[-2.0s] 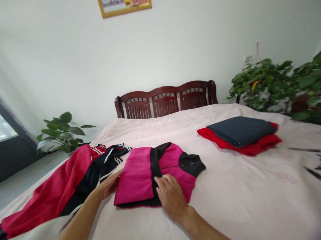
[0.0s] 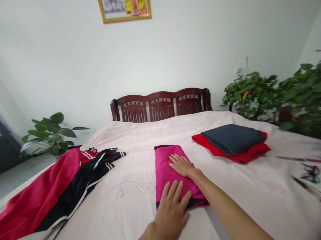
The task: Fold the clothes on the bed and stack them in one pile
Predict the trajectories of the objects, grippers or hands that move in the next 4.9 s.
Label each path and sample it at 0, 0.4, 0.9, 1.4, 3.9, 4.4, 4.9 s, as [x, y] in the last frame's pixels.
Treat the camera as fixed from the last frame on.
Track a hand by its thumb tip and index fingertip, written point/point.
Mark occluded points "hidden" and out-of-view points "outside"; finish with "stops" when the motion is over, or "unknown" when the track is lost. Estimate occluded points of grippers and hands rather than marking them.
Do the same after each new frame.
magenta jacket with black trim: [176, 175] [175, 175] [175, 178] [175, 178] [236, 119] [237, 126] [238, 134]
left hand: [192, 215]/[192, 191] [171, 209]/[177, 192] [148, 197]/[151, 186] [149, 198]/[152, 186] stops
right hand: [169, 164]/[168, 157] [171, 163]/[170, 156] [172, 162]/[171, 156] [174, 160]/[173, 156] [249, 113]/[248, 111] unknown

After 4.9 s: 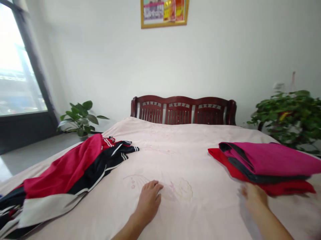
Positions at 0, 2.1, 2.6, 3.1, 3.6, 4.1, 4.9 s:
red, navy and white track jacket: [70, 173] [146, 179] [145, 179] [169, 205] [171, 197] [175, 178] [165, 166]
left hand: [157, 196]/[163, 188] [138, 175]/[142, 159] [113, 177]/[121, 167] [122, 214]/[140, 186] [129, 184]/[134, 179] [133, 170]/[135, 166] [131, 161]/[132, 159]
right hand: [238, 177]/[238, 173] [212, 187]/[212, 182] unknown

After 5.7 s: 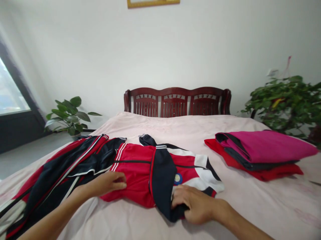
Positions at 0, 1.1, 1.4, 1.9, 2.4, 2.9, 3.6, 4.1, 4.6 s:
red, navy and white track jacket: [158, 175] [156, 174] [156, 173] [156, 172] [161, 166] [160, 171] [161, 181] [162, 181] [163, 189]
left hand: [125, 185]/[123, 187] [135, 148]/[128, 152] [149, 140]/[151, 140] [156, 148]/[159, 146] [130, 133]/[127, 131] [152, 130]/[156, 124] [119, 177]/[118, 167] [115, 198]/[113, 181] [99, 217]/[109, 213]
right hand: [188, 216]/[172, 215] [194, 159]/[189, 157] [190, 181]/[184, 180] [186, 182]/[183, 183] [203, 174]/[198, 172] [203, 155]/[203, 153] [212, 170]/[214, 164] [219, 214]/[200, 195] [228, 227]/[216, 224]

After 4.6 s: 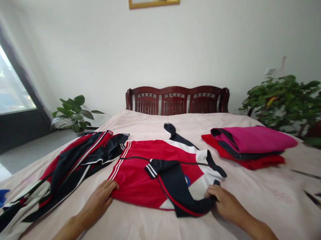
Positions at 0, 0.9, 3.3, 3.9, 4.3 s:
red, navy and white track jacket: [163, 173] [164, 164] [162, 165] stops
left hand: [110, 194]/[118, 192] [124, 158]/[123, 156] [117, 156]/[117, 154] [115, 161]/[116, 167] [112, 162]/[112, 161]
right hand: [215, 201]/[206, 200] [198, 149]/[197, 146] [200, 179]/[189, 170] [195, 168]/[195, 176] [193, 170]/[194, 169]

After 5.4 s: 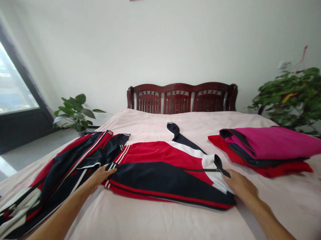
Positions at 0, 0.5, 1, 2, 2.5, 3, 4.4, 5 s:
red, navy and white track jacket: [166, 175] [168, 181] [168, 181] [168, 179] [170, 183] [167, 180] [171, 186] [170, 184]
left hand: [120, 169]/[118, 168] [133, 161]/[135, 155] [150, 162]/[152, 153] [135, 158]/[138, 160] [163, 171]/[167, 161] [158, 151]/[163, 154] [140, 160]/[140, 155] [132, 153]/[133, 152]
right hand: [221, 173]/[222, 173] [200, 161]/[200, 153] [194, 160]/[193, 152] unknown

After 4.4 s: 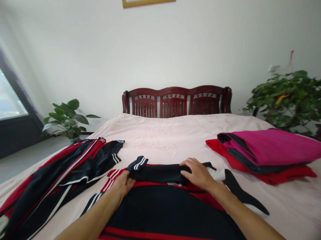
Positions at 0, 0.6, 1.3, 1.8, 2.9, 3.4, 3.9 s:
left hand: [134, 170]/[133, 165] [124, 163]/[125, 163] [112, 175]/[109, 168] [135, 184]/[137, 172] [127, 193]/[128, 178] [123, 193]/[127, 178] [98, 197]/[98, 186]
right hand: [184, 172]/[181, 166] [190, 189]/[180, 186] [196, 192]/[185, 186] [188, 171]/[190, 162] [191, 183]/[187, 177] [171, 192]/[173, 178] [172, 192]/[173, 178]

